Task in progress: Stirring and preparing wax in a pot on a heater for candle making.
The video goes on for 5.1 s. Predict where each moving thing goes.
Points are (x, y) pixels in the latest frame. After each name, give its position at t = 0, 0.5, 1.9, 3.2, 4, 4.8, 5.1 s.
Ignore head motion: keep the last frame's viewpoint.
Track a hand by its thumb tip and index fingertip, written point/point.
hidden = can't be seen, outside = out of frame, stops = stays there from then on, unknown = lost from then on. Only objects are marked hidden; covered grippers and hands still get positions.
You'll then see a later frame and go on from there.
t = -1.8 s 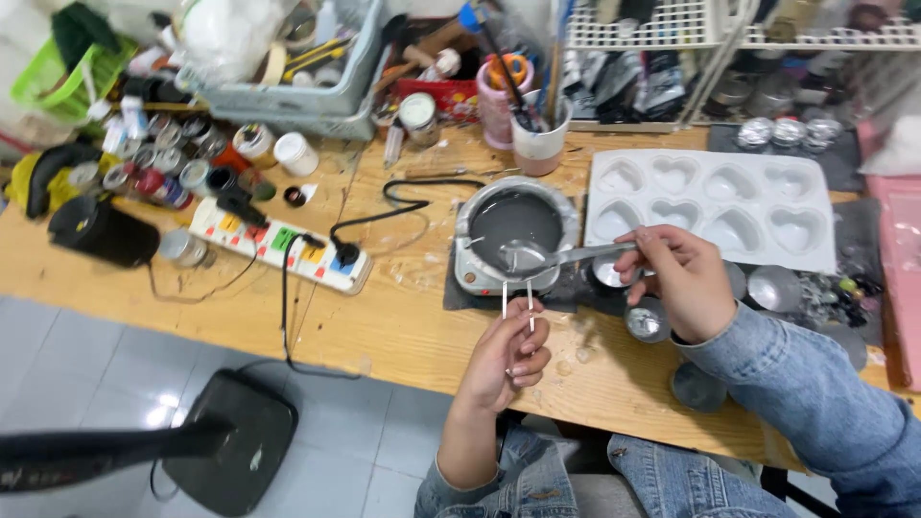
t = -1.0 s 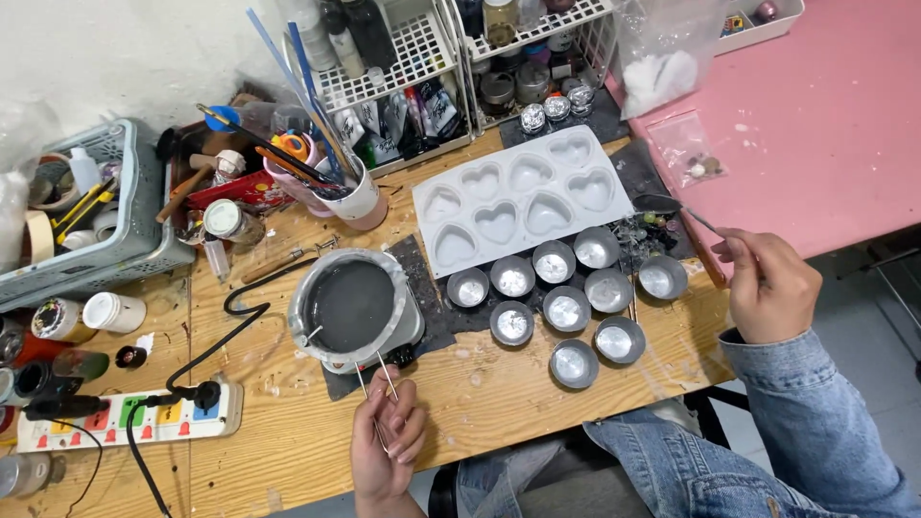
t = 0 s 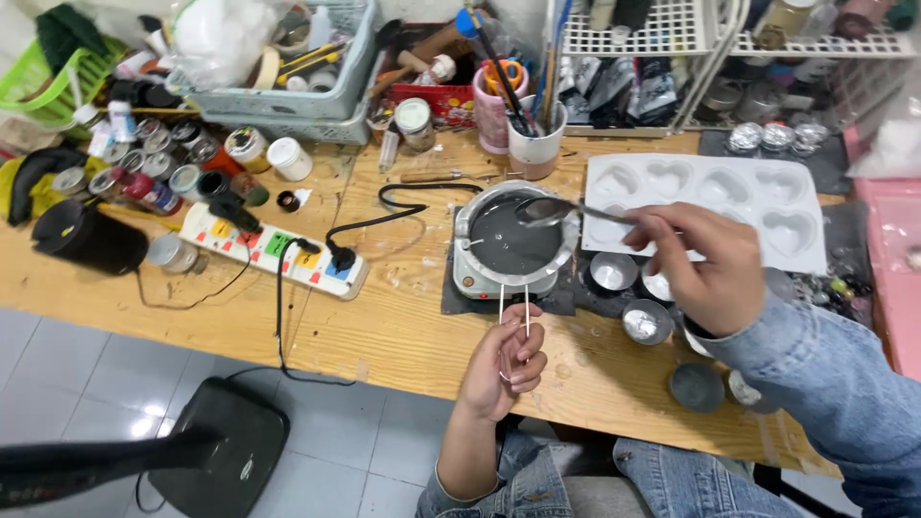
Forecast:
metal spoon: (583, 210) (600, 241) (787, 329) (799, 326) hidden hidden hidden
metal tweezers: hidden hidden hidden hidden (494, 238) (517, 214) (525, 209)
right hand: (651, 220)/(630, 215) (690, 281)/(671, 262) (797, 401)/(815, 394) (814, 343)/(819, 330) (516, 257)/(500, 241) (520, 210)/(514, 204) (539, 200)/(534, 198)

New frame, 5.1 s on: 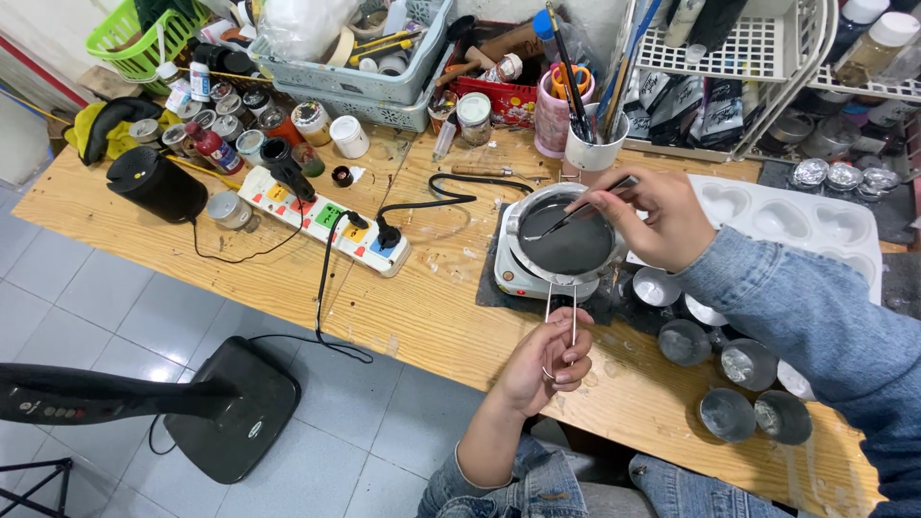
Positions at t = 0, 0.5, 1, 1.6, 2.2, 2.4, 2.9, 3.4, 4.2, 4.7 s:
metal tweezers: (583, 207) (875, 241) outside outside outside outside outside outside outside outside
small white wick piece: (531, 237) (742, 248) hidden hidden hidden hidden hidden hidden hidden hidden
left hand: (564, 320)/(586, 323) (554, 319)/(577, 320) (555, 311)/(578, 317) (551, 314)/(577, 317) (551, 313)/(575, 316) (551, 313)/(575, 316) (552, 313)/(576, 316) (550, 314)/(575, 317) (548, 312)/(583, 316) (542, 312)/(575, 314)
right hand: (600, 198)/(594, 196) outside/(916, 236) outside outside outside outside outside outside outside outside

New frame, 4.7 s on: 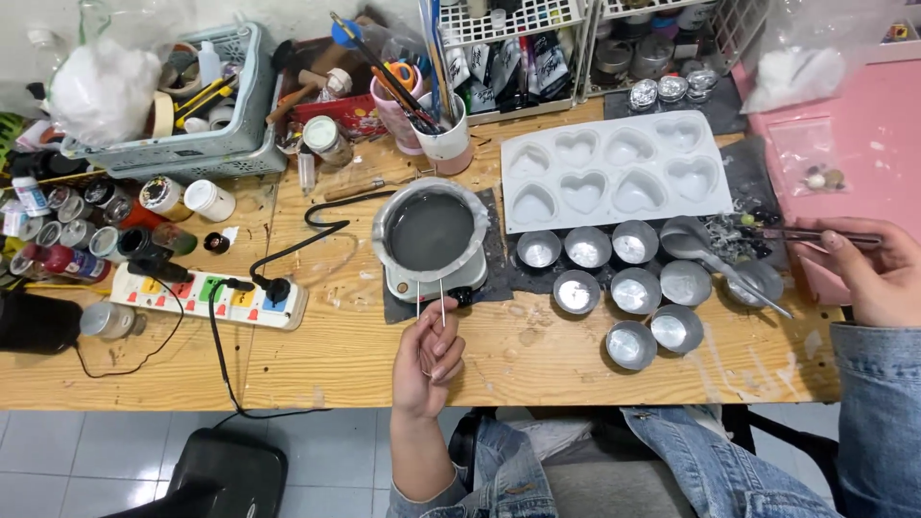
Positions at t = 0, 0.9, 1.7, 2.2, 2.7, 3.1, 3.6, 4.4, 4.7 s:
metal melting pot with wire handle: (430, 230) (426, 238) (426, 238) (426, 238) (426, 238) (426, 238) (398, 248) (417, 245) (417, 242)
metal spoon: (721, 266) (721, 266) (721, 266) (721, 266) (721, 266) (716, 280) (685, 254) (428, 240) (426, 254)
metal tweezers: (809, 236) (833, 236) (872, 247) (883, 246) (795, 280) (784, 295) hidden hidden hidden
left hand: (423, 316)/(454, 306) (462, 383)/(498, 352) (771, 263)/(739, 244) (752, 258)/(738, 231) (705, 263)/(701, 244) (614, 314)/(614, 299) (388, 343)/(391, 330) (416, 326)/(438, 311) (420, 325)/(445, 314)
right hand: (831, 237)/(831, 236) (856, 241)/(853, 233) (897, 250)/(890, 238) (916, 250)/(912, 239) (822, 342)/(800, 310) (786, 340)/(787, 315) (720, 265)/(714, 250) (434, 255)/(430, 245) (438, 243)/(431, 246)

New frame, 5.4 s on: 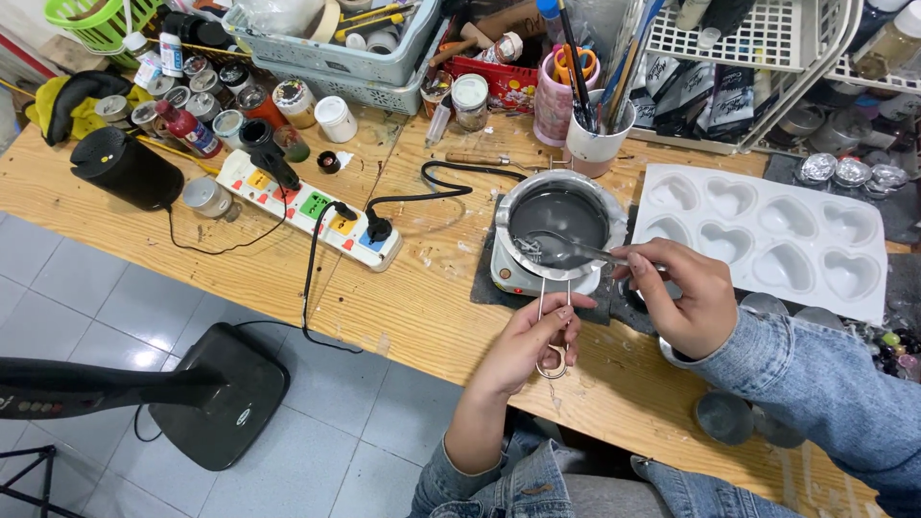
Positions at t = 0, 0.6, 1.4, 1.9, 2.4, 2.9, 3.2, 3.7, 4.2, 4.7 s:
metal melting pot with wire handle: (560, 224) (560, 227) (557, 225) (557, 225) (558, 225) (560, 226) (558, 226) (558, 227) (554, 226) (539, 223)
metal spoon: (584, 250) (613, 219) (590, 233) (613, 215) (595, 243) (612, 263) (612, 262) (614, 255) (690, 238) outside
left hand: (569, 311)/(590, 305) (566, 313)/(589, 307) (561, 322)/(584, 302) (551, 321)/(575, 301) (550, 323)/(564, 301) (551, 326)/(564, 304) (551, 324)/(564, 303) (550, 325)/(563, 304) (548, 326)/(564, 303) (540, 313)/(558, 296)
right hand: (638, 260)/(619, 251) (650, 242)/(636, 227) (641, 223)/(620, 226) (634, 239)/(621, 223) (637, 241)/(619, 238) (650, 276)/(628, 265) (645, 283)/(628, 269) (660, 245)/(640, 247) (751, 240)/(723, 238) outside

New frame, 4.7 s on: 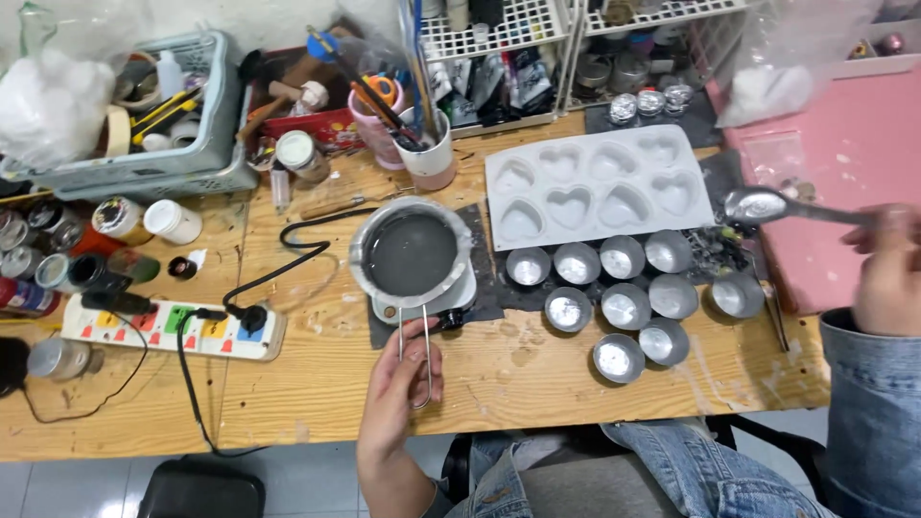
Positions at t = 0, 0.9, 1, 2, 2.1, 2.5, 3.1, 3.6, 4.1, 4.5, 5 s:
metal spoon: (809, 210) (434, 237) (433, 243) (434, 285) (434, 285) (435, 289) (446, 274) (450, 263) (465, 256) (597, 223) (790, 230)
right hand: (911, 216)/(872, 230) (477, 250)/(458, 241) (457, 257)/(447, 248) (484, 280)/(467, 278) (484, 283)/(466, 280) (482, 291)/(467, 287) (493, 265)/(478, 266) (501, 234)/(486, 242) (524, 227)/(507, 234) (690, 212)/(667, 216) (832, 248)/(822, 242)

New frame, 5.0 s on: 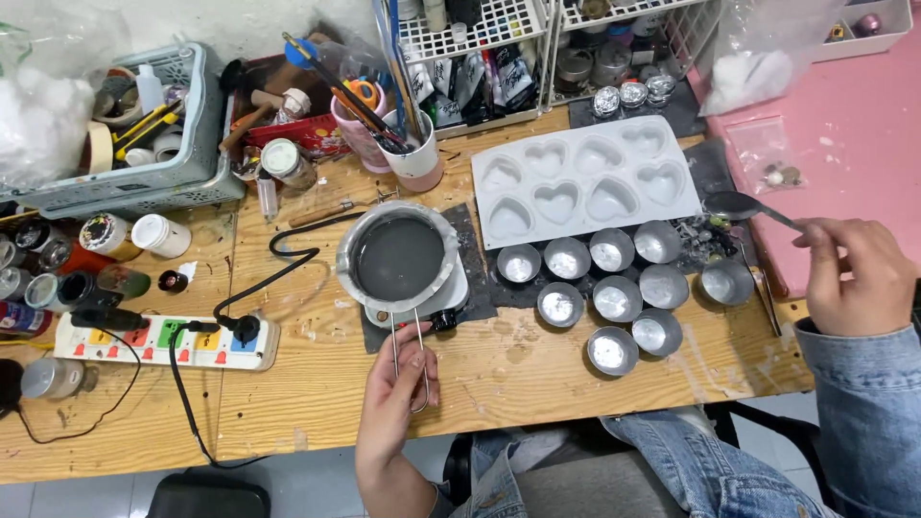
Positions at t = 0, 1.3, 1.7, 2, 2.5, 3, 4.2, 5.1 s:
metal spoon: (770, 213) (431, 273) (426, 279) (420, 259) (432, 273) (425, 281) (415, 289) (438, 267)
right hand: (811, 229)/(801, 223) (471, 252)/(456, 259) (471, 267)/(457, 268) (465, 263)/(449, 256) (449, 260)/(440, 262) (470, 266)/(457, 268) (466, 283)/(448, 282) (482, 230)/(472, 242)

